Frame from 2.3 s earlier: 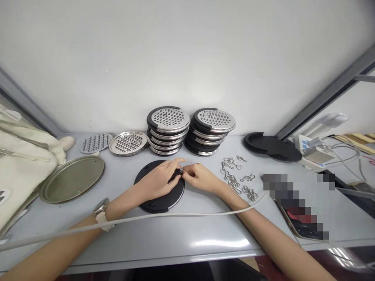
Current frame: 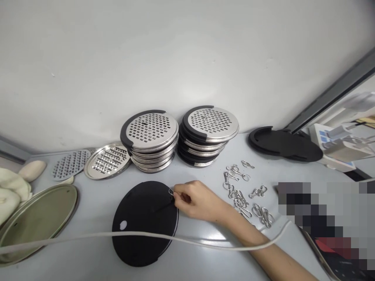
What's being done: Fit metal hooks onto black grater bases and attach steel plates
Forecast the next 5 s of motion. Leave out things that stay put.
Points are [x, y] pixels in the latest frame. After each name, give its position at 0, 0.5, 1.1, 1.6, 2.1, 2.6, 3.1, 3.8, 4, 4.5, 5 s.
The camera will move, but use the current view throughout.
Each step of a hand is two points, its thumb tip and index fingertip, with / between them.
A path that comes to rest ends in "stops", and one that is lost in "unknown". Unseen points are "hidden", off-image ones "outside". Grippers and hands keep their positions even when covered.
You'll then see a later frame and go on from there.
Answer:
right hand: [178, 198]/[187, 202] [177, 200]/[187, 204] [178, 201]/[185, 205] [178, 201]/[185, 205] [180, 203]/[186, 205] [180, 201]/[185, 203] [177, 201]/[182, 204] [177, 204]/[184, 207] [177, 203]/[184, 208] [176, 199]/[181, 205] [175, 196]/[180, 204]

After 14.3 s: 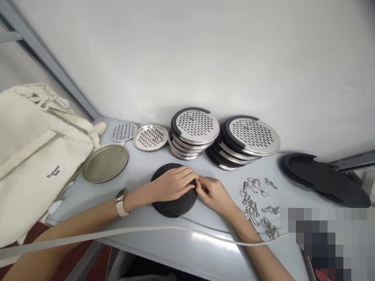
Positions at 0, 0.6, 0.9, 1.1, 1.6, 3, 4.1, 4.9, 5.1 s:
small metal snap hook: [196, 180] [196, 180] [196, 178] [196, 178] [197, 178] [195, 176] [194, 175] [197, 174] [197, 173]
left hand: [194, 186]/[198, 181] [195, 186]/[199, 181] [195, 184]/[198, 179] [194, 183]/[198, 178] [193, 182]/[200, 179] [194, 182]/[199, 178] [191, 178]/[195, 172] [194, 176]/[199, 172] [194, 176]/[199, 171]
right hand: [197, 183]/[199, 191] [197, 181]/[197, 190] [197, 180]/[197, 190] [197, 180]/[198, 190] [198, 182]/[196, 186] stops

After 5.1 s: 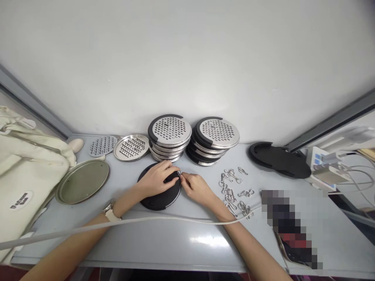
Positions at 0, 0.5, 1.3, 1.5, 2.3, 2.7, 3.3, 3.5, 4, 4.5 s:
left hand: [176, 177]/[180, 171] [176, 177]/[181, 171] [177, 177]/[182, 172] [177, 178]/[181, 173] [177, 178]/[182, 174] [177, 179]/[184, 167] [174, 174]/[182, 161] [174, 174]/[179, 166] [175, 178]/[182, 172] [172, 176]/[184, 169]

